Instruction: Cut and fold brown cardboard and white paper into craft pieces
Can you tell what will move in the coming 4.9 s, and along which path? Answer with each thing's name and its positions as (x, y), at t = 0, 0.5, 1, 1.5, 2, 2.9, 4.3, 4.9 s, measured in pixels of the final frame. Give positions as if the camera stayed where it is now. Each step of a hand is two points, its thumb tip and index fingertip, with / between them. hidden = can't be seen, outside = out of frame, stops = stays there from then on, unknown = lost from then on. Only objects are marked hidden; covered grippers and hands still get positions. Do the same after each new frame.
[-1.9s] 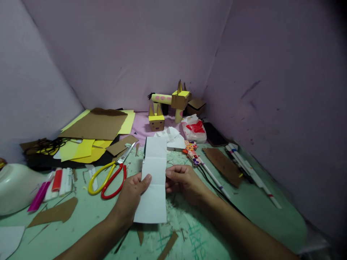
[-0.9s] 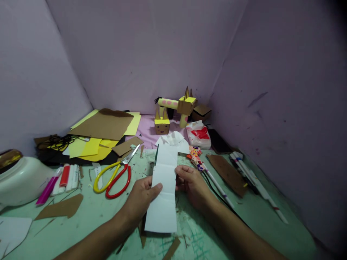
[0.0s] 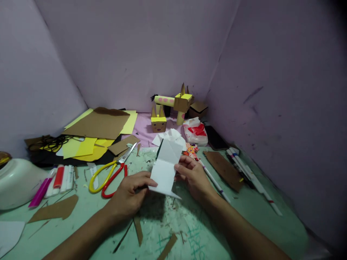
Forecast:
creased brown and white cardboard strip: (165, 170) (163, 179) (154, 191) (152, 197) (153, 203) (157, 176) (173, 166) (166, 173)
left hand: (154, 188)/(161, 190) (156, 184)/(152, 190) (148, 176)/(149, 181) (146, 176)/(147, 184) (149, 178)/(151, 184) (160, 187)/(153, 161) (156, 183)/(154, 167) (155, 178)/(155, 172)
right hand: (173, 166)/(175, 162) (179, 160)/(171, 169) (162, 191)/(154, 172) (155, 185)/(153, 182) (154, 185)/(152, 182) (168, 163)/(169, 165) (170, 167)/(170, 167) (169, 171)/(165, 173)

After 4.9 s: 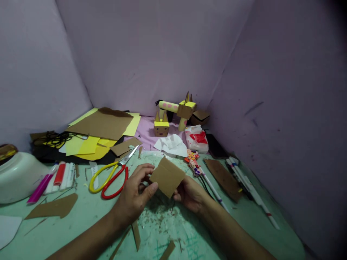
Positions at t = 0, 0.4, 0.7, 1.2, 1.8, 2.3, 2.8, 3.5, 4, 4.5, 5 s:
creased brown and white cardboard strip: (168, 178) (161, 171) (165, 176) (164, 176) (162, 175) (161, 173) (161, 175) (161, 176) (161, 176) (161, 175) (160, 173)
left hand: (157, 182)/(157, 176) (153, 178)/(151, 180) (158, 185)/(156, 187) (159, 181)/(154, 163) (160, 178)/(155, 162) (160, 177)/(154, 161) (163, 180)/(153, 161) (161, 178)/(156, 162) (159, 179)/(152, 160) (161, 177)/(155, 161) (158, 175)/(153, 162)
right hand: (170, 175)/(166, 178) (180, 166)/(176, 161) (164, 203)/(175, 153) (163, 193)/(164, 160) (161, 186)/(163, 160) (172, 173)/(168, 159) (169, 169)/(165, 164) (169, 171)/(168, 171) stops

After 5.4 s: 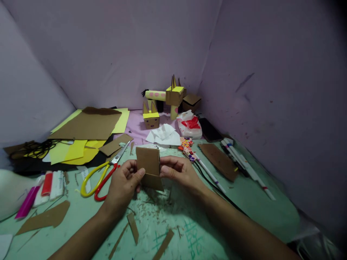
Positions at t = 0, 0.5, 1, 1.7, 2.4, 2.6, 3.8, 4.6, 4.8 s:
creased brown and white cardboard strip: (149, 168) (147, 173) (151, 176) (149, 183) (152, 183) (151, 183) (169, 222) (156, 196) (159, 202)
left hand: (148, 169)/(143, 168) (139, 167)/(143, 171) (148, 179)/(147, 182) (145, 179)/(149, 179) (154, 184)/(153, 172) (151, 183)/(152, 171) (156, 185)/(157, 181) (150, 180)/(156, 182) (160, 201)/(163, 180)
right hand: (158, 172)/(154, 164) (164, 174)/(158, 186) (155, 177)/(160, 177) (156, 179)/(150, 174) (155, 181)/(155, 168) (154, 181)/(154, 167) (158, 170)/(159, 164) (168, 154)/(160, 162) (163, 159)/(156, 167)

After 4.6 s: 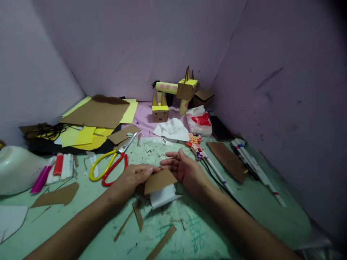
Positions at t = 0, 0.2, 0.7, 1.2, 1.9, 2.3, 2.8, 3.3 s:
creased brown and white cardboard strip: (162, 188) (165, 194) (158, 187) (157, 198) (170, 154) (159, 153) (167, 160) (176, 158)
left hand: (157, 172)/(162, 175) (166, 193)/(170, 174) (150, 173)/(150, 170) (152, 163)/(149, 176) (158, 187)/(164, 169) (157, 173)/(167, 149) (162, 171)/(171, 164) (112, 173)/(118, 155)
right hand: (177, 147)/(167, 156) (172, 152)/(163, 160) (165, 202)/(154, 172) (162, 189)/(156, 160) (183, 151)/(178, 147) (157, 180)/(150, 169) (173, 162)/(168, 162) (179, 157)/(174, 160)

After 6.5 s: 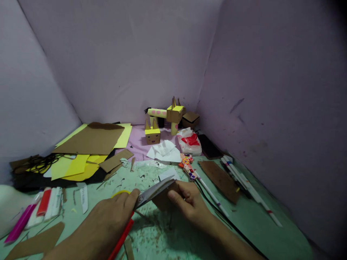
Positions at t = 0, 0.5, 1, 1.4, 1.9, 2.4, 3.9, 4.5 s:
creased brown and white cardboard strip: (166, 191) (166, 190) (169, 186) (159, 188) (152, 194) (153, 204) stops
scissors with yellow and red handles: hidden (134, 207) (118, 185) (114, 182) (108, 190) stops
right hand: (169, 191)/(178, 203) (169, 190)/(178, 201) (171, 188)/(168, 193) (165, 206)/(156, 211) (158, 203)/(161, 199) (150, 216)/(153, 189) (156, 206)/(158, 202) (154, 207)/(154, 202)

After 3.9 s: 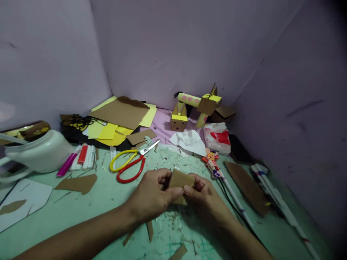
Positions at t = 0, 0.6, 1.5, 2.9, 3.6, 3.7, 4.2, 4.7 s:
left hand: (185, 191)/(183, 185) (176, 194)/(166, 202) (166, 173)/(173, 184) (174, 182)/(167, 186) (182, 191)/(175, 198) (183, 194)/(178, 200) (181, 185)/(172, 198) (181, 193)/(174, 193)
right hand: (183, 188)/(182, 185) (182, 189)/(179, 184) (197, 186)/(177, 167) (180, 205)/(184, 157) (184, 191)/(191, 188) (186, 186)/(190, 190) (180, 189)/(178, 185) (185, 189)/(186, 195)

